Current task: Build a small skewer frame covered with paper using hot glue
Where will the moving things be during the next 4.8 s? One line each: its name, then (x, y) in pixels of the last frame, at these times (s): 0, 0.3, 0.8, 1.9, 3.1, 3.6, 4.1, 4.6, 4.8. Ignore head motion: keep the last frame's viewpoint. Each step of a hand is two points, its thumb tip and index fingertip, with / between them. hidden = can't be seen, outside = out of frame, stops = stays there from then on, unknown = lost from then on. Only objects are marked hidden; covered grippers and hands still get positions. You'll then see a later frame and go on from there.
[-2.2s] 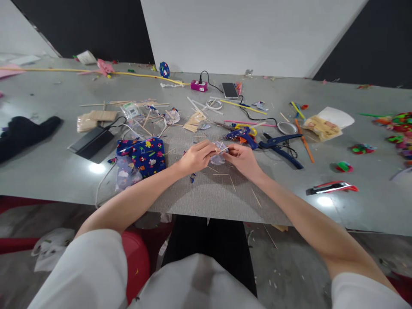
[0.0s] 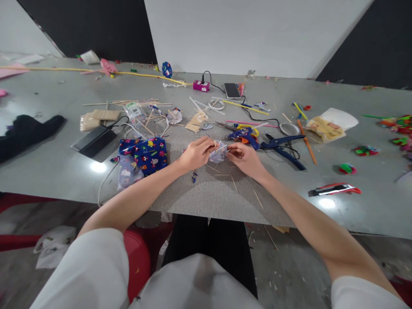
left hand: (215, 147)/(218, 149) (217, 150)/(219, 151) (218, 153)/(221, 155) (221, 155)/(223, 157) (215, 149)/(218, 150) (217, 151)/(220, 153) (215, 149)/(218, 150) (213, 147)/(217, 148) (213, 146)/(217, 147)
right hand: (225, 154)/(226, 151) (223, 156)/(223, 155) (223, 157)/(225, 157) (222, 157)/(224, 153) (227, 154)/(228, 148) (225, 154)/(227, 155) (227, 153)/(229, 156) (236, 146)/(236, 151) (237, 147)/(237, 151)

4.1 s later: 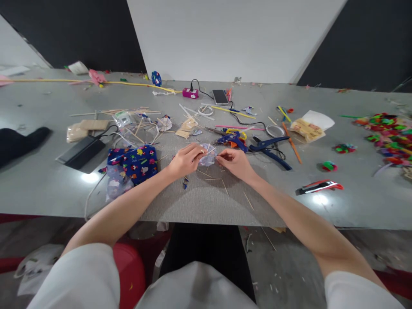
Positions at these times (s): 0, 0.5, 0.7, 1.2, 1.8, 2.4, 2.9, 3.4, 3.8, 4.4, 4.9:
small skewer umbrella frame with blue patterned cover: (208, 155) (207, 153) (207, 153) (206, 152) (206, 151) (205, 151) (205, 151) (205, 150) (208, 145) (215, 144) (217, 144)
right hand: (216, 157)/(218, 160) (224, 151)/(224, 155) (225, 151)/(226, 155) (228, 152)/(229, 156) (233, 148)/(233, 154) (232, 142)/(230, 144) (230, 144)/(229, 142) (236, 139)/(234, 145) (229, 144)/(229, 150) (224, 151)/(226, 153) (224, 154)/(225, 156)

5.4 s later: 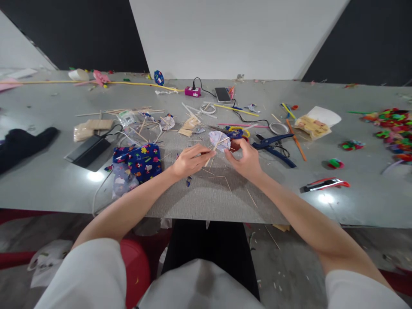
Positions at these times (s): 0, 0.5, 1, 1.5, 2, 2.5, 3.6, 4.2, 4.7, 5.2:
left hand: (209, 159)/(217, 156) (210, 160)/(218, 158) (211, 160)/(218, 158) (210, 161)/(217, 158) (211, 160)/(218, 158) (211, 161)/(219, 158) (205, 140)/(205, 139) (202, 136)/(201, 137) (206, 141)/(206, 141) (208, 141)/(207, 143)
right hand: (225, 151)/(230, 148) (220, 154)/(223, 140) (222, 157)/(223, 135) (220, 161)/(220, 138) (220, 165)/(218, 139) (219, 165)/(218, 139) (223, 157)/(224, 136) (224, 154)/(223, 138) (222, 153)/(223, 149) (223, 153)/(225, 154)

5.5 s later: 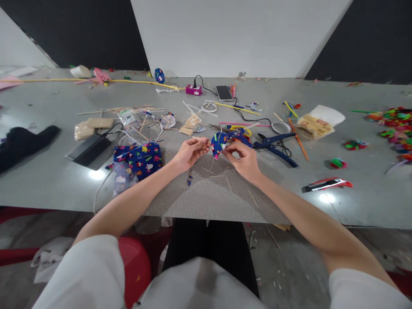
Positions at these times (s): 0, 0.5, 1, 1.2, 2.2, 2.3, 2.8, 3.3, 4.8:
left hand: (207, 140)/(208, 142) (206, 139)/(206, 141) (207, 140)/(208, 141) (209, 140)/(208, 142) (211, 143)/(210, 144) (211, 143)/(210, 144) (211, 141)/(209, 143) (209, 140)/(208, 142) (214, 147)/(212, 149)
right hand: (223, 152)/(225, 154) (222, 154)/(225, 157) (222, 156)/(225, 159) (222, 155)/(224, 158) (227, 145)/(229, 149) (227, 146)/(229, 149) (222, 151)/(225, 152) (222, 153)/(223, 153) (232, 141)/(233, 144)

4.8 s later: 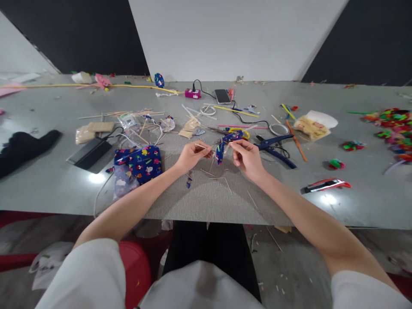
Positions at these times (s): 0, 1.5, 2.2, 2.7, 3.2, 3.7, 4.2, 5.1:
small skewer umbrella frame with blue patterned cover: (220, 150) (216, 142) (218, 142) (224, 146) (224, 145) (219, 142) stops
left hand: (213, 149)/(211, 152) (205, 147)/(206, 152) (205, 147)/(207, 152) (214, 150)/(209, 156) (214, 150)/(209, 153) (211, 149)/(207, 153) (210, 149)/(208, 155) (213, 152)/(208, 162)

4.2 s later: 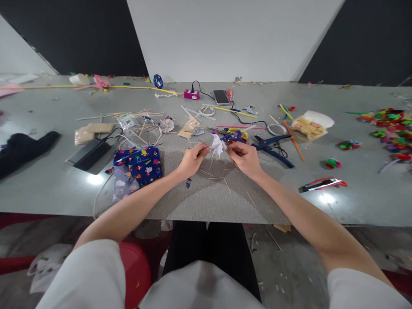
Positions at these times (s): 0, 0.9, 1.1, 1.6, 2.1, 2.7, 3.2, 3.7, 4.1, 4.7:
left hand: (209, 149)/(207, 155) (212, 152)/(207, 162) (211, 151)/(207, 161) (208, 149)/(208, 156) (211, 151)/(204, 161) (214, 153)/(209, 155) (211, 152)/(207, 158) (212, 152)/(207, 161) (215, 154)/(207, 163) (213, 156)/(208, 166)

